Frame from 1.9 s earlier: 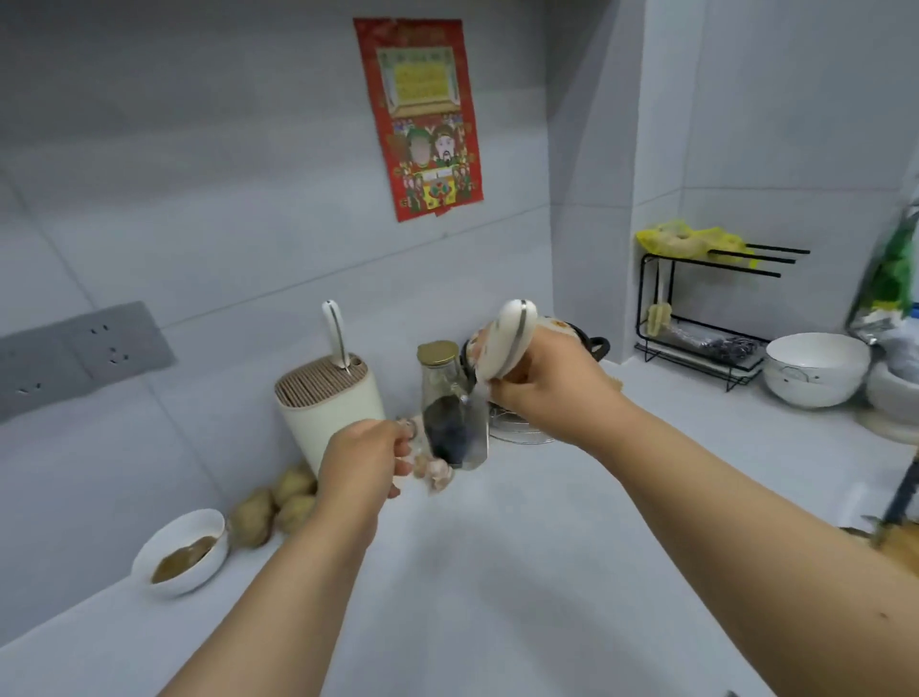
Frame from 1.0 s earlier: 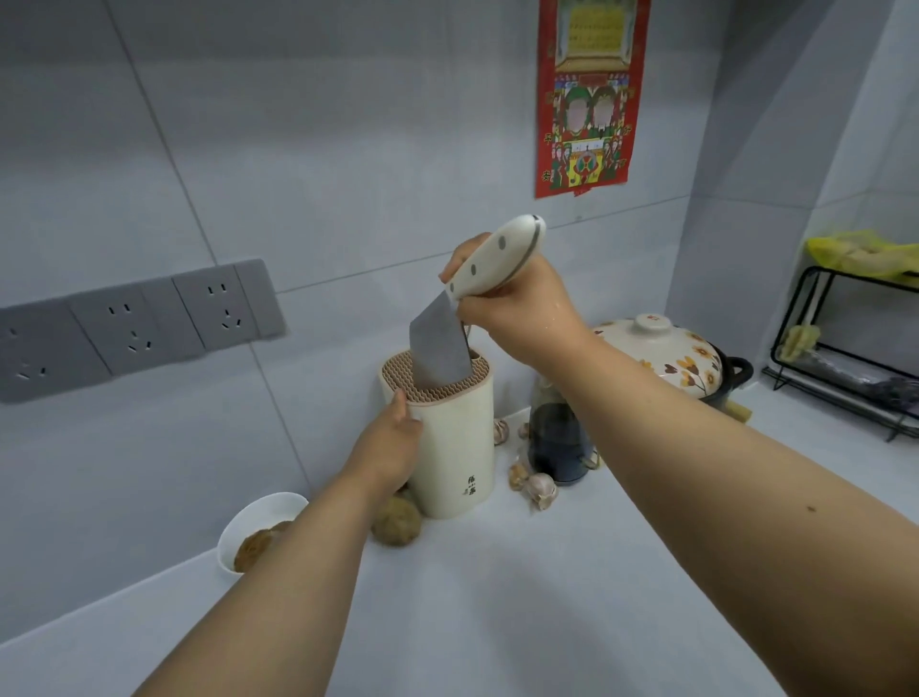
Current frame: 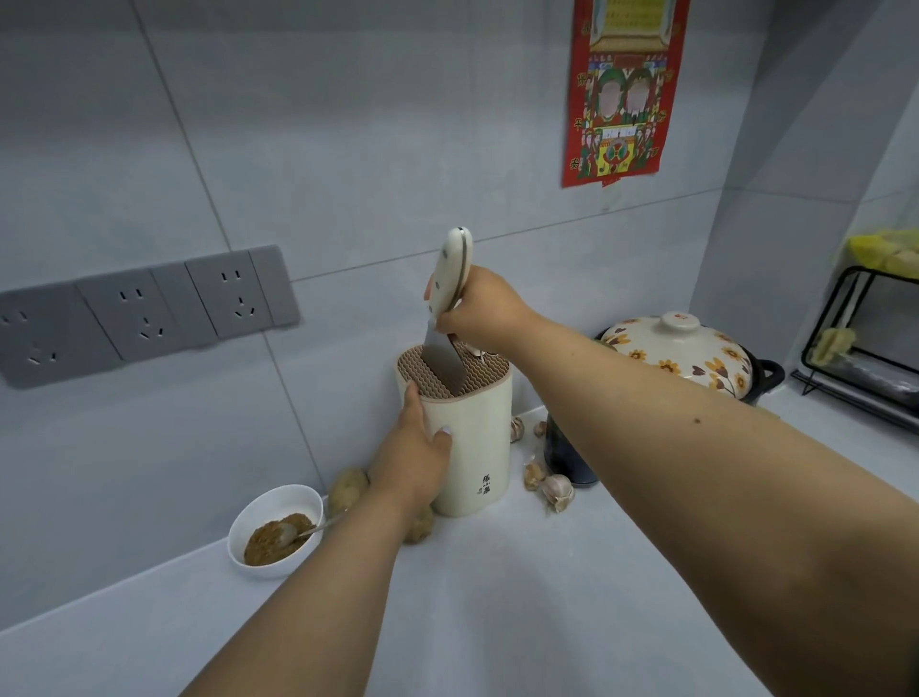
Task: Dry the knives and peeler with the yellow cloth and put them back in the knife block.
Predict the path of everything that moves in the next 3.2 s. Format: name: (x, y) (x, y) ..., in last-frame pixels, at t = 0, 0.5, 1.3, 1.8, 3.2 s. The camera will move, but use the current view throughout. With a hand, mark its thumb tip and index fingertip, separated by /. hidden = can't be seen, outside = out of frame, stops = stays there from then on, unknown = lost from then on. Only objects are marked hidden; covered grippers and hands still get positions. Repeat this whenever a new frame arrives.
white-handled cleaver: (447, 309) (439, 311) (434, 322) (451, 335) hidden
left hand: (443, 423)/(407, 375) (447, 426)/(406, 374) (445, 445)/(406, 374) (547, 433)/(553, 445) outside
right hand: (435, 319)/(430, 300) (413, 319)/(429, 297) (407, 335)/(438, 322) (544, 342)/(551, 361) outside

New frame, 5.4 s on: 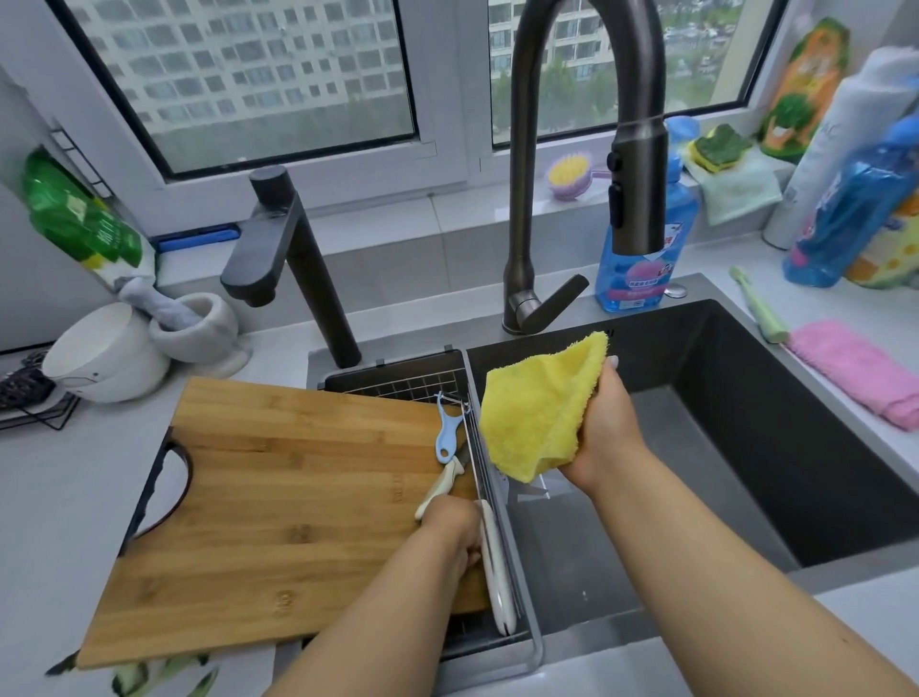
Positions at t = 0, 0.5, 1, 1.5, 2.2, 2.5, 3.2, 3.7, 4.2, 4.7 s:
white-handled chef's knife: (494, 553) (476, 539) (407, 496) (412, 473) (406, 430) (393, 455) (353, 507) (277, 514) (228, 504) (113, 478)
yellow cloth: (540, 407) (537, 406) (432, 415) (461, 392) (460, 390) (426, 393) (436, 370) (264, 434) (333, 439) (224, 554)
left hand: (476, 506)/(483, 514) (467, 505)/(472, 515) (402, 460)/(425, 469) (395, 453)/(426, 449) (398, 473)/(397, 429) (382, 462)/(407, 448) (320, 533)/(344, 504) (268, 493)/(289, 507) (192, 519)/(234, 510) (72, 482)/(96, 478)
right hand: (607, 356)/(542, 364) (608, 347)/(544, 359) (440, 396)/(431, 384) (469, 361)/(481, 342) (455, 352)/(423, 353) (427, 359)/(412, 375) (439, 356)/(455, 360) (274, 439)/(269, 418) (338, 411)/(331, 436) (167, 552)/(66, 486)

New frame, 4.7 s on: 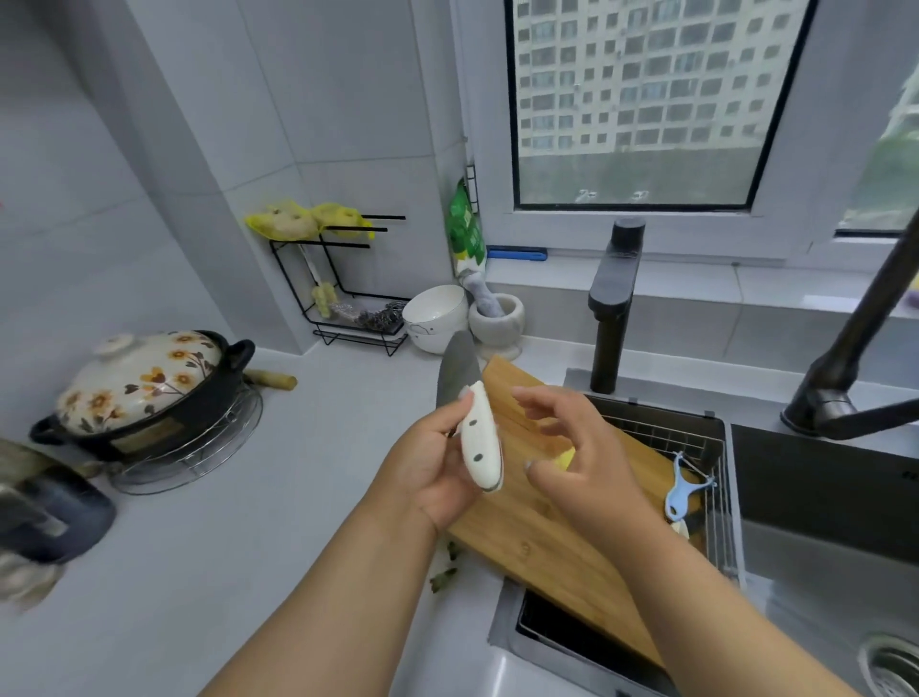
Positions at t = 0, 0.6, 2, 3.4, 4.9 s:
white-handled chef's knife: (471, 402) (274, 411) outside outside hidden
left hand: (482, 394)/(492, 398) (275, 393)/(322, 399) outside outside (350, 443)/(358, 438)
right hand: (525, 465)/(506, 396) (248, 463)/(265, 416) outside outside (328, 368)/(337, 371)

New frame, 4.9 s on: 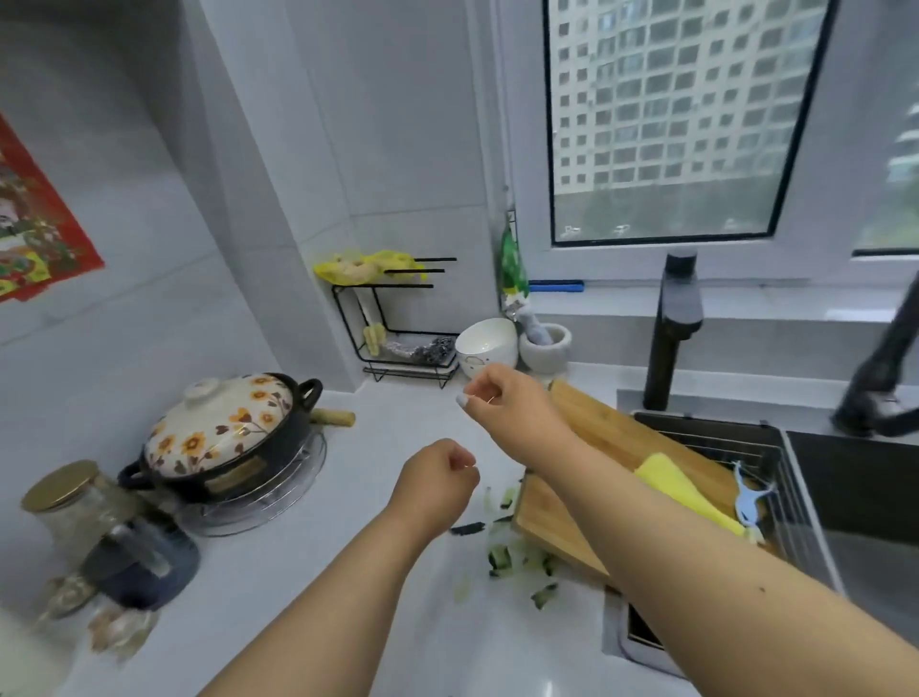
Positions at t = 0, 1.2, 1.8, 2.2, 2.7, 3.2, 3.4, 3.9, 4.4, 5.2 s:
small paring knife: (752, 535) (752, 535) (772, 531) (763, 513) (801, 456) (759, 457) (743, 452) (667, 459) (574, 441) (356, 455)
yellow cloth: (686, 493) (843, 459) (908, 460) (893, 460) (821, 451) (746, 431) (747, 421) (665, 426) (640, 432) (608, 461)
left hand: (469, 463)/(473, 458) (866, 437)/(855, 445) (770, 554)/(740, 526) (746, 515)/(725, 501) (793, 477)/(767, 467) (757, 468)/(736, 463) (726, 477)/(710, 469) (665, 470)/(652, 461) (531, 456)/(549, 491) (390, 446)/(411, 446)
right hand: (458, 391)/(465, 394) (874, 441)/(773, 435) outside/(904, 430) outside/(885, 430) (838, 425)/(782, 430) (736, 416)/(755, 412) (741, 406)/(757, 404) (657, 413)/(676, 409) (644, 403)/(647, 397) (404, 460)/(409, 453)

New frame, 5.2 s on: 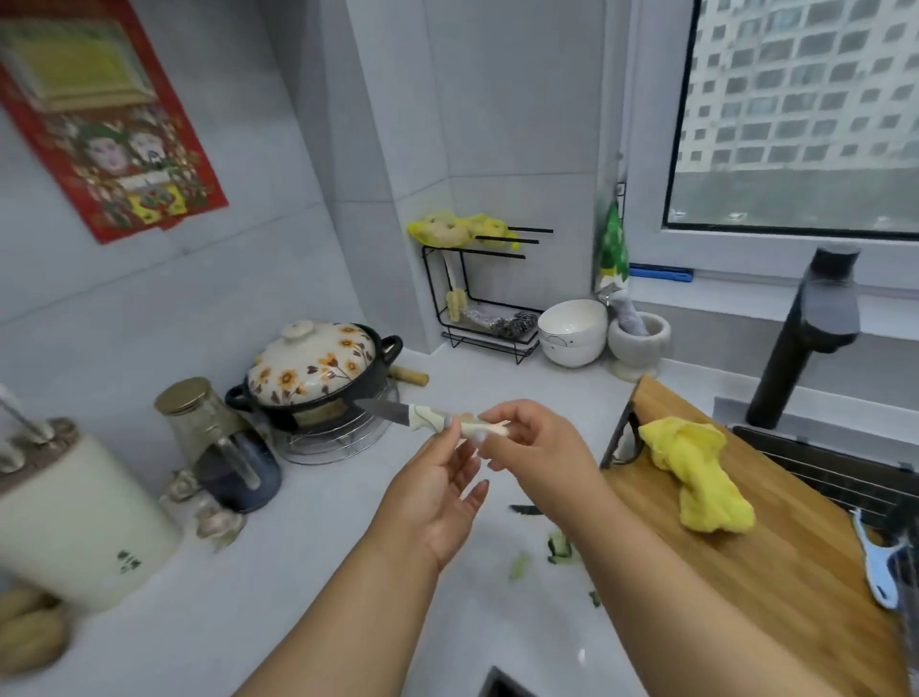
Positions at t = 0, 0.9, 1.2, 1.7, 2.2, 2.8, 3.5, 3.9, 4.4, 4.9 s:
small paring knife: (428, 418) (4, 379) outside (9, 387) outside outside hidden hidden hidden hidden
yellow cloth: (699, 473) (699, 473) (699, 473) (699, 473) (699, 473) (699, 473) (699, 473) (699, 473) (703, 458) (839, 451)
left hand: (460, 414)/(480, 418) (23, 491)/(29, 470) (54, 496)/(12, 463) (68, 514)/outside (74, 518)/(1, 468) (134, 488)/(136, 460) (451, 443)/(458, 430) (621, 464)/(619, 462) (726, 478)/(697, 486) (857, 469)/(829, 444)
right hand: (473, 431)/(479, 425) (64, 347)/(48, 333) (9, 347)/(4, 334) (30, 374)/(25, 370) (51, 379)/(56, 384) (120, 363)/(111, 390) (492, 364)/(475, 384) (716, 409)/(695, 423) (858, 460)/(831, 477) outside/(856, 437)

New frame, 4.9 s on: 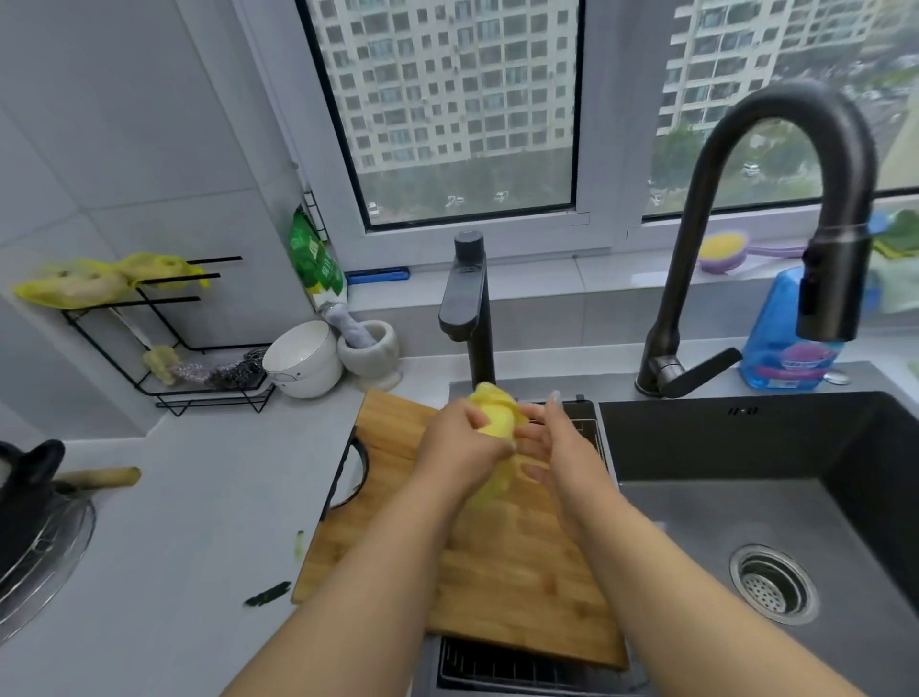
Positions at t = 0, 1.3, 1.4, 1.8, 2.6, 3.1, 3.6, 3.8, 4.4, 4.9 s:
yellow cloth: (494, 428) (668, 420) (668, 419) (670, 421) (653, 419) (579, 444) (538, 462) (561, 455) (571, 442) (517, 445)
light blue peeler: hidden (587, 480) (588, 480) (584, 488) (544, 451) (559, 448) (524, 479) (511, 472) (493, 444) (480, 411)
left hand: (513, 437)/(489, 423) (574, 451)/(575, 470) (579, 452)/(579, 471) (593, 485)/(562, 482) (537, 463)/(545, 471) (536, 459)/(562, 458) (508, 452)/(505, 489) (478, 453)/(492, 482) (469, 440)/(481, 433) (472, 397)/(497, 446)
right hand: (550, 395)/(507, 408) (745, 396)/(674, 382) (744, 396)/(674, 381) (749, 401)/(678, 387) (730, 399)/(658, 383) (619, 391)/(566, 412) (580, 405)/(550, 416) (607, 416)/(577, 427) (627, 389)/(563, 397) (558, 409)/(506, 418)

